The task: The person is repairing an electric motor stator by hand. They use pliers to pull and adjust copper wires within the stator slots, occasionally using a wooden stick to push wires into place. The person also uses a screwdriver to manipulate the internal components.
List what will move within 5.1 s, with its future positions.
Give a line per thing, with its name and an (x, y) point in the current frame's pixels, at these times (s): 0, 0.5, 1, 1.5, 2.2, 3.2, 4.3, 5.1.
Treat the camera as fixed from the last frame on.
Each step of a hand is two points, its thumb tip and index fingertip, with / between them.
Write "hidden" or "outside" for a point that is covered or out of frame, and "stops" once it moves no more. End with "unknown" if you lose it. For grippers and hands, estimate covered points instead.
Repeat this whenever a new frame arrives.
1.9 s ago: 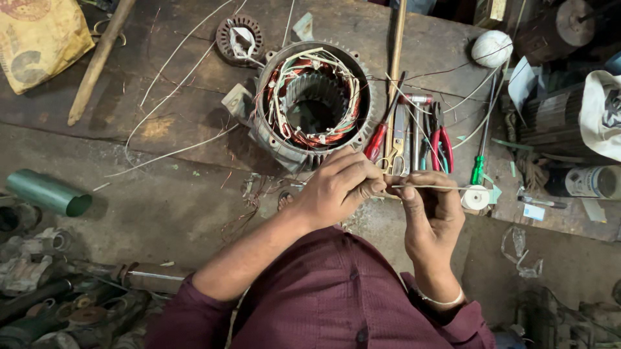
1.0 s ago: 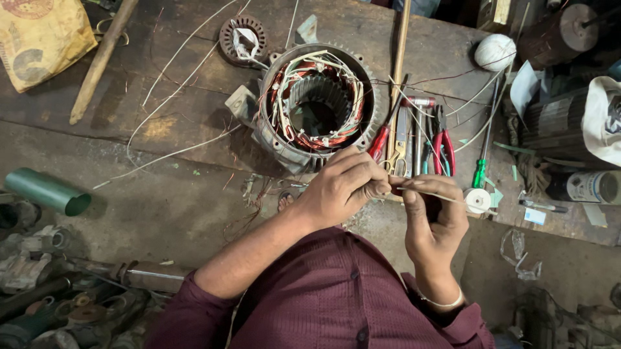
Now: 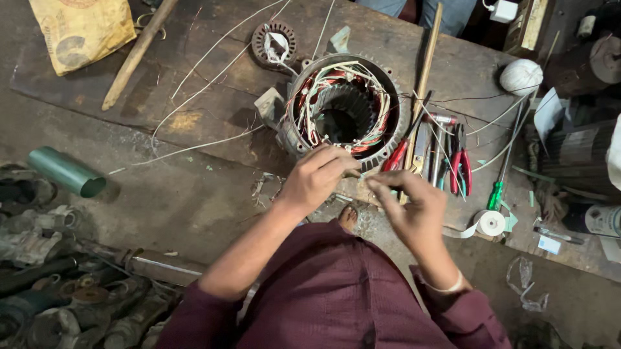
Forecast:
short white insulation sleeve: (388, 184) (396, 175) (364, 154) (345, 184) hidden hidden hidden hidden
medium white insulation sleeve: (493, 121) (493, 121) (493, 121) (493, 121) (493, 121) hidden hidden (492, 148)
left hand: (355, 163)/(361, 162) (345, 164)/(358, 157) (347, 162)/(355, 147) (344, 201)/(350, 186) (331, 140)/(328, 137) (400, 182)/(392, 155) (387, 182)/(405, 168) (419, 177)/(417, 173)
right hand: (371, 183)/(378, 179) (376, 172)/(384, 169) (363, 157)/(372, 159) (356, 221)/(352, 209) (390, 213)/(400, 195) outside (409, 177)/(424, 171) (410, 181)/(422, 174)

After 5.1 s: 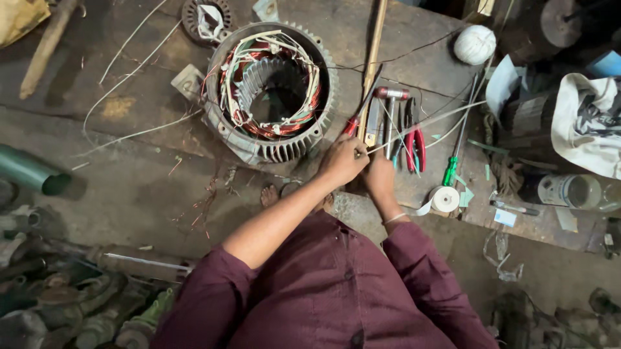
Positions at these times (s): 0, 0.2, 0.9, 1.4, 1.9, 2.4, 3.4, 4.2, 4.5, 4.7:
brass-handled scissors: (372, 134) (381, 176) (374, 196) (384, 145) stops
medium white insulation sleeve: (425, 123) (424, 133) (406, 159) (371, 209) (295, 159) (379, 195) (379, 229) (363, 174) (368, 172) (350, 171)
left hand: (364, 157)/(361, 153) (361, 154)/(358, 151) (353, 163)/(349, 160) (376, 238)/(379, 237) (288, 150)/(301, 134) (334, 159)/(340, 166) (335, 190)/(347, 190) (336, 165)/(336, 160) (322, 150)/(324, 147) (311, 161)/(322, 143)
right hand: (360, 161)/(372, 153) (380, 168)/(374, 172) (380, 212)/(380, 224) (387, 210)/(374, 211) (310, 150)/(310, 143) (390, 189)/(388, 180) (362, 206)/(376, 204) (347, 163)/(356, 167) (348, 160)/(354, 162) (333, 160)/(343, 159)

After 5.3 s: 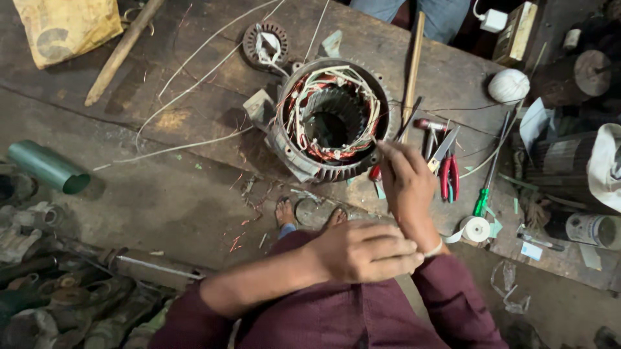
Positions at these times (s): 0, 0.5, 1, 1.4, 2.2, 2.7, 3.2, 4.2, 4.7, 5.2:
brass-handled scissors: (436, 160) (436, 160) (436, 160) (436, 160) (436, 160) (426, 165) (429, 217) (435, 174) stops
red-handled pliers: (449, 169) (449, 169) (442, 158) (447, 158) (456, 157) stops
long white insulation sleeve: (500, 145) (500, 145) (500, 145) (500, 145) (493, 138) (481, 148) (470, 156) (480, 122) stops
short white insulation sleeve: hidden hidden hidden hidden hidden hidden hidden (426, 227) (428, 222) (408, 190)
left hand: (406, 265)/(421, 258) (365, 235)/(354, 223) (404, 214)/(401, 208) (415, 198)/(416, 182) (414, 180)/(415, 175) (400, 162)/(401, 159) (405, 161)/(403, 160) (414, 231)/(427, 224) (363, 167)/(368, 169) (359, 183)/(354, 178)
right hand: (379, 153)/(380, 142) (422, 183)/(427, 179) (433, 177)/(445, 171) (434, 185)/(441, 176) (438, 184)/(441, 175) (414, 178)/(427, 178) (432, 237)/(416, 245) (416, 239)/(417, 232) (405, 217)/(404, 217) (390, 191)/(401, 182)

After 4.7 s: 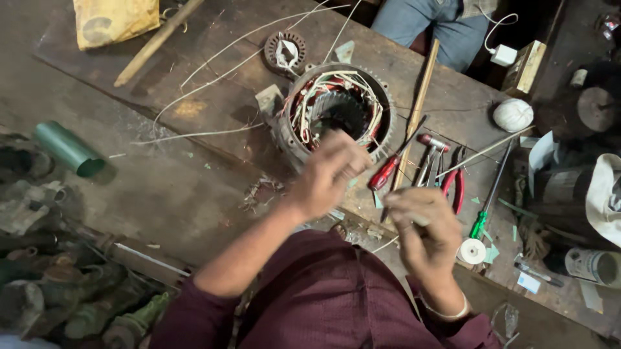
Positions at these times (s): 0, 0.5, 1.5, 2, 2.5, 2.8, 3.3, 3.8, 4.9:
flat steel scraping blade: hidden hidden hidden hidden hidden hidden (451, 207) (333, 207) (315, 182)
short white insulation sleeve: (415, 215) (396, 179) (335, 147) (317, 131) hidden hidden hidden (309, 158) (309, 158)
left hand: (359, 154)/(364, 159) (355, 171)/(350, 167) (323, 148)/(332, 130) (313, 133)/(320, 119) (315, 160)/(306, 145) (278, 180)/(277, 172) (322, 157)/(316, 129) (279, 218)/(292, 223) (290, 229)/(300, 228)
right hand: (394, 208)/(393, 206) (383, 180)/(393, 172) (338, 159)/(353, 149) (407, 199)/(416, 183) (403, 218)/(413, 199) (405, 240)/(408, 225) (458, 242)/(461, 233) (358, 212)/(358, 207) (316, 217)/(326, 206)

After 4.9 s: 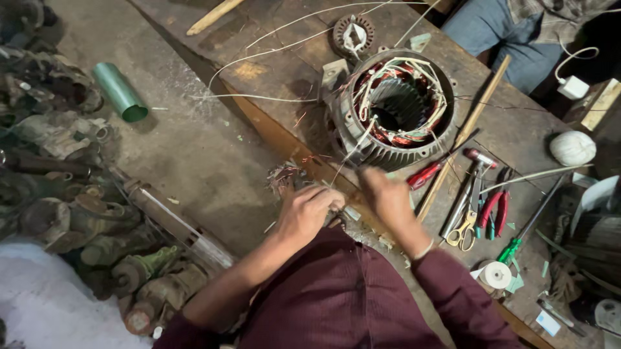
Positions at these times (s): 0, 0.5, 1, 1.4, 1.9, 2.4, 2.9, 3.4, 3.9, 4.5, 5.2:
flat steel scraping blade: (357, 167) (370, 165) (332, 196) (350, 164) (359, 178) (357, 159) (352, 161) (355, 179) (334, 187) (350, 156) (351, 151)
thin copper lead wire: (338, 173) (346, 161) (333, 172) (335, 172) (332, 164) (336, 176) (333, 178) (341, 167) (337, 172) (334, 171) (325, 166)
left hand: (328, 199)/(338, 200) (337, 172)/(364, 185) (307, 196)/(312, 191) (315, 198)/(319, 193) (303, 181)/(310, 176) (322, 210)/(335, 206) (324, 204)/(335, 202) (322, 187)/(314, 167) (308, 206)/(316, 194) stops
right hand: (350, 200)/(362, 192) (380, 185)/(385, 176) (344, 199)/(349, 186) (349, 182)/(359, 180) (378, 180)/(379, 185) (357, 187)/(360, 175) (351, 184)/(361, 183) (372, 193)/(368, 189) (357, 196)/(349, 187) (351, 189)/(353, 181) (356, 181)/(360, 179)

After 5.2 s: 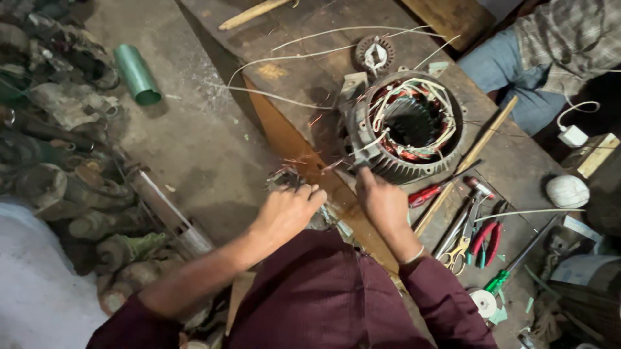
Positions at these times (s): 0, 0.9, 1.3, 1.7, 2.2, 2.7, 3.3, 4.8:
flat steel scraping blade: (358, 157) (370, 164) (361, 167) (349, 180) (374, 169) (356, 163) (359, 183) (357, 167)
thin copper lead wire: (333, 166) (351, 178) (347, 177) (344, 175) (348, 171) (338, 175) (341, 161) (342, 177)
left hand: (310, 198)/(317, 193) (331, 199)/(338, 196) (335, 211)/(341, 209) (334, 207)/(339, 206) (344, 198)/(348, 197) (306, 196)/(310, 195) (336, 205)/(343, 195) (307, 197)/(321, 190)
right hand: (359, 187)/(362, 186) (376, 185)/(383, 181) (363, 191)/(366, 182) (353, 192)/(356, 185) (381, 187)/(386, 184) (353, 194)/(358, 188) (375, 183)/(382, 187) (353, 190)/(359, 188)

